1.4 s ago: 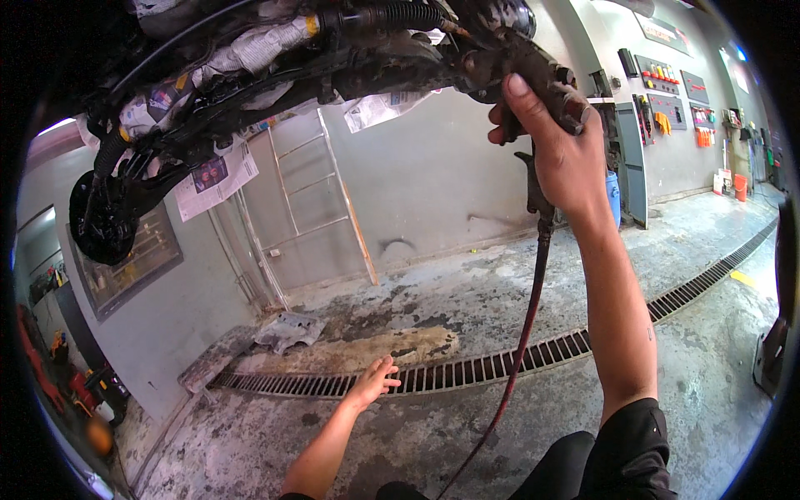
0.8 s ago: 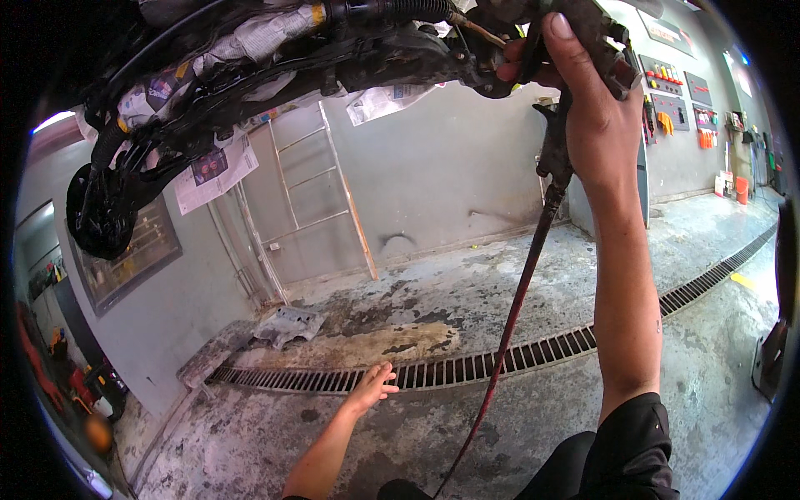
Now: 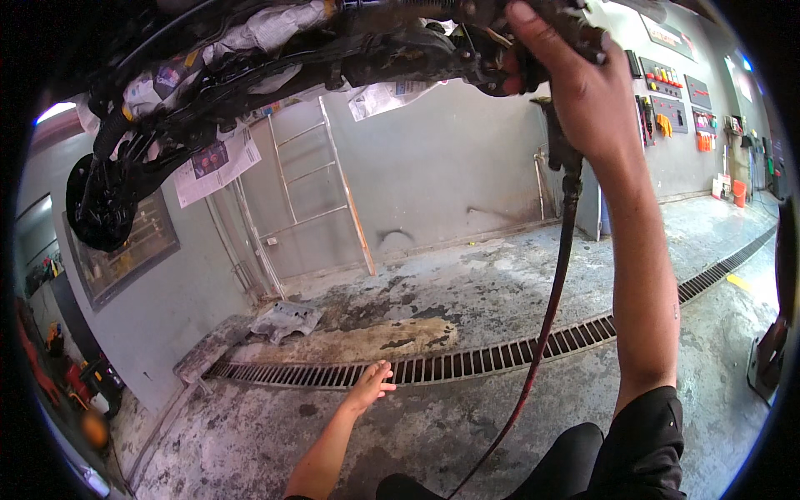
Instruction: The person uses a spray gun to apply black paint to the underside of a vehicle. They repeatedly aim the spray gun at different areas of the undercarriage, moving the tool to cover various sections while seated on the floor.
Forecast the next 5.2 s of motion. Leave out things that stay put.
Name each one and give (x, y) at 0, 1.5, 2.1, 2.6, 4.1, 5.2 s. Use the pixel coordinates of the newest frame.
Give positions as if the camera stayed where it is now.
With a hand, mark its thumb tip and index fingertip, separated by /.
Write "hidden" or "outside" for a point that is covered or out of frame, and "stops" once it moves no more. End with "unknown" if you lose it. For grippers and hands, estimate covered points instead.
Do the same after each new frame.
paint spray gun with black cup: (556, 25) outside outside outside (525, 46) (535, 88)
red air hose: (540, 350) (596, 338) (545, 337) (547, 339) (518, 343) (509, 331)
left hand: (386, 360)/(381, 364) (382, 366)/(377, 366) (381, 371)/(375, 372) (374, 375)/(372, 377) (366, 385)/(358, 386) (364, 393)/(353, 398)

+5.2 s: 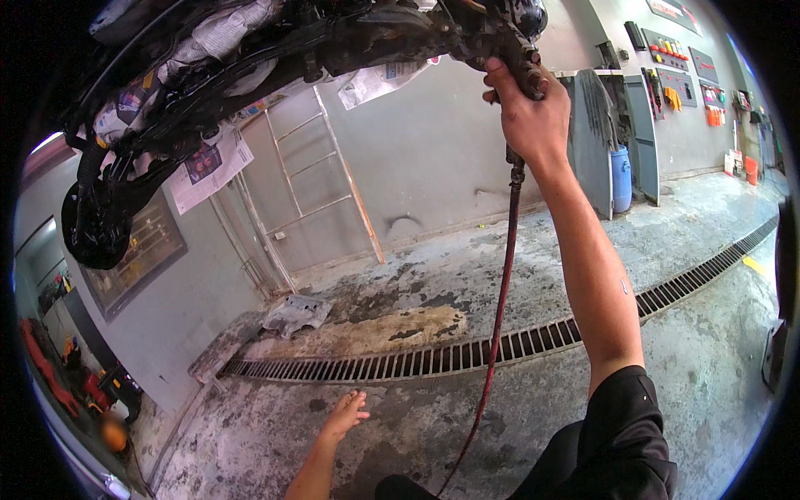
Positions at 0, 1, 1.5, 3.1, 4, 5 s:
paint spray gun with black cup: (512, 50) (516, 97) (495, 88) (512, 103) (543, 127) (567, 87)
red air hose: (496, 340) (519, 291) (521, 228) (527, 215) (546, 232) (563, 205)
left hand: (362, 392)/(353, 395) (388, 384)/(381, 389) (371, 366)/(386, 381) (396, 355)/(390, 364) (404, 358)/(392, 367) (414, 338)/(404, 347)
right hand: (485, 59)/(491, 66) (500, 107)/(492, 110) (483, 93)/(473, 93) (508, 118)/(492, 116) (538, 140)/(528, 137) (561, 97)/(548, 96)

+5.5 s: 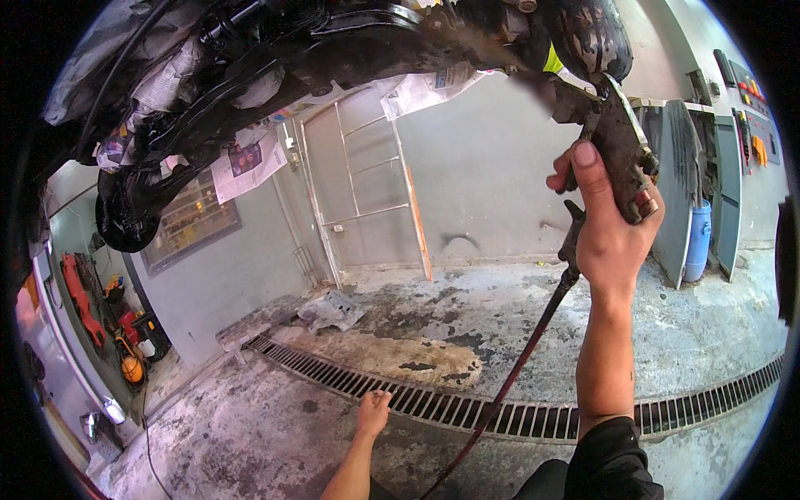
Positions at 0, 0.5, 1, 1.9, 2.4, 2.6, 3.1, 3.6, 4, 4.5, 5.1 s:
paint spray gun with black cup: (606, 119) (573, 104) (536, 111) (503, 113) (527, 127) (563, 151) (590, 198) (539, 248) (428, 282) (421, 261) (197, 75)
red air hose: (505, 387) (483, 387) (477, 388) (453, 400) (460, 397) (480, 403) (493, 410) (432, 414) (373, 420) (348, 458) (315, 433)
left hand: (387, 392)/(379, 394) (385, 391)/(377, 393) (385, 392)/(374, 394) (382, 393)/(370, 393) (382, 393)/(372, 393) (385, 393)/(376, 394) (389, 394)/(379, 395) (382, 312)/(391, 311) (431, 243)/(460, 210) (390, 188)/(462, 153) (444, 279)/(469, 275)
right hand: (574, 140)/(573, 139) (545, 130)/(536, 139) (496, 140)/(498, 136) (461, 155)/(469, 148) (488, 167)/(491, 165) (530, 189)/(533, 180) (548, 238)/(572, 204) (497, 302)/(537, 245) (424, 341)/(442, 298) (403, 317)/(429, 290) (211, 85)/(228, 68)

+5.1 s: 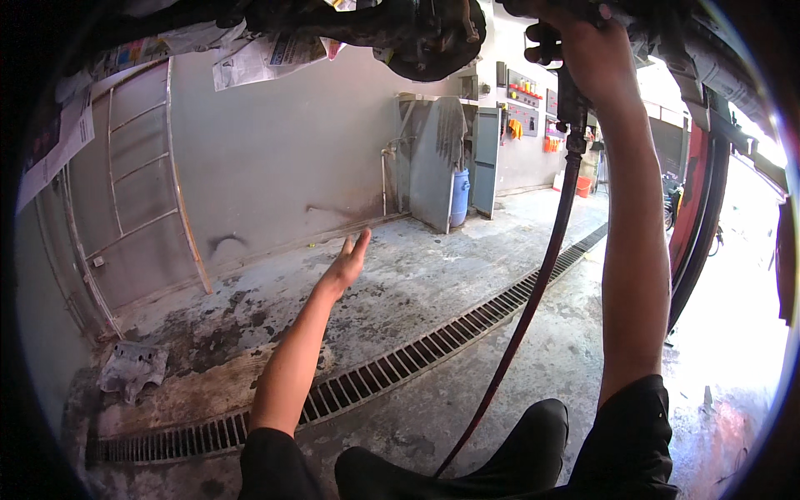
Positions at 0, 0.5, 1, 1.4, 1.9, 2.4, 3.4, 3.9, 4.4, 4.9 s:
paint spray gun with black cup: (562, 19) (569, 24) (568, 24) (565, 45) (558, 73) (479, 217) (410, 259) (412, 265) (398, 274) (354, 262)
red air hose: (520, 331) (523, 344) (517, 348) (500, 357) (483, 352) (458, 394) (468, 418) (463, 412) (434, 413) (403, 426)
left hand: (366, 230)/(352, 234) (367, 263)/(344, 264) (381, 293)/(358, 289) (383, 299)/(358, 294) (372, 309)/(347, 302) (371, 214)/(364, 202) (428, 199)/(404, 199) (399, 204)/(390, 194) (403, 243)/(379, 205) (390, 215)/(367, 189)
right hand: (531, 5)/(523, 2) (536, 2)/(522, 2) (538, 21)/(522, 7) (535, 46)/(531, 40) (532, 87)/(532, 87) (456, 261)/(468, 223) (397, 318)/(413, 289) (408, 321)/(420, 286) (391, 335)/(401, 300) (349, 326)/(358, 294)

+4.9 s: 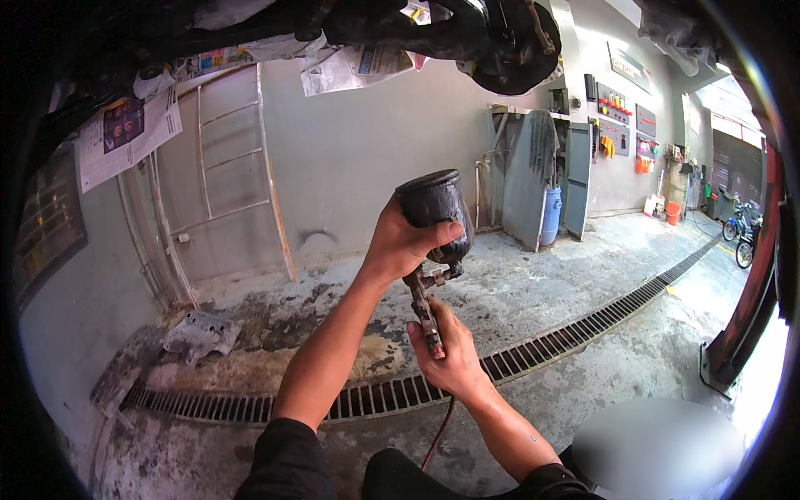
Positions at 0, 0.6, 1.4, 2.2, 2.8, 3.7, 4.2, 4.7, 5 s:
paint spray gun with black cup: (425, 269) (492, 265) (549, 156) (525, 143) (405, 94) (373, 85) (377, 97) (409, 91) (391, 99)
red air hose: (440, 432) (431, 423) (516, 300) (429, 288) (402, 304) (380, 287) (381, 291) (381, 289) (376, 286)
left hand: (461, 228)/(443, 201) (425, 256)/(418, 216) (416, 422)/(408, 438) (360, 307)/(354, 313) (387, 330)/(384, 330) (372, 326)/(370, 326) (370, 326)/(368, 325) (365, 323)/(363, 324) (362, 323)/(360, 324)
right hand: (412, 328)/(427, 300) (460, 322)/(488, 293) (534, 182)/(541, 155) (509, 176)/(524, 146) (416, 130)/(415, 122) (371, 111)/(375, 74) (372, 119)/(382, 94) (394, 119)/(417, 89) (381, 122)/(402, 109)

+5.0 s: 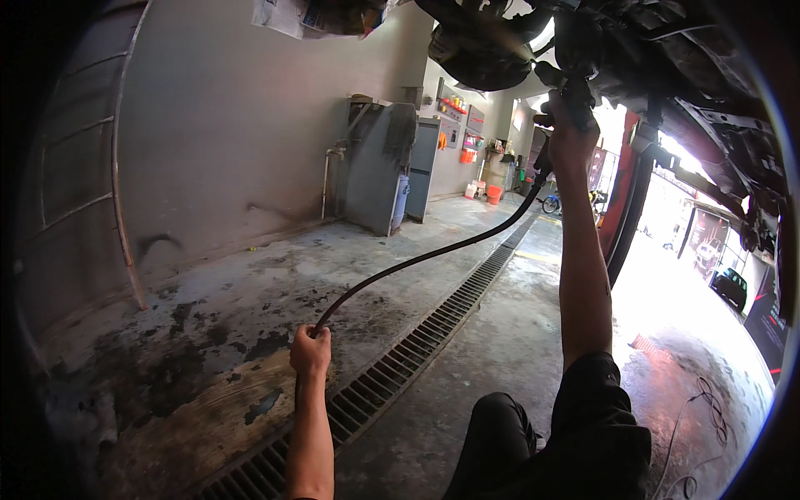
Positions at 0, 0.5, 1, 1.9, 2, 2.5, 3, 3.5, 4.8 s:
paint spray gun with black cup: (572, 87) (570, 80) (572, 85) (547, 117) (549, 126) (547, 139) (509, 135) (497, 131) (460, 88)
red air hose: (428, 255) (427, 255) (422, 257) (406, 256) (415, 261) (436, 250) (406, 244) (398, 224) (355, 240)
left hand: (324, 328)/(315, 332) (318, 330)/(308, 333) (315, 331)/(305, 333) (291, 333)/(280, 336) (295, 331)/(283, 335) (315, 353)/(307, 365) (275, 388)/(276, 410) (267, 370)/(274, 393) (259, 405)/(260, 423)
right hand: (550, 93)/(551, 90) (553, 90)/(550, 84) (552, 89)/(549, 87) (527, 120)/(524, 119) (531, 134)/(529, 131) (537, 153)/(533, 143) (505, 154)/(506, 133) (492, 145)/(490, 129) (456, 98)/(457, 84)

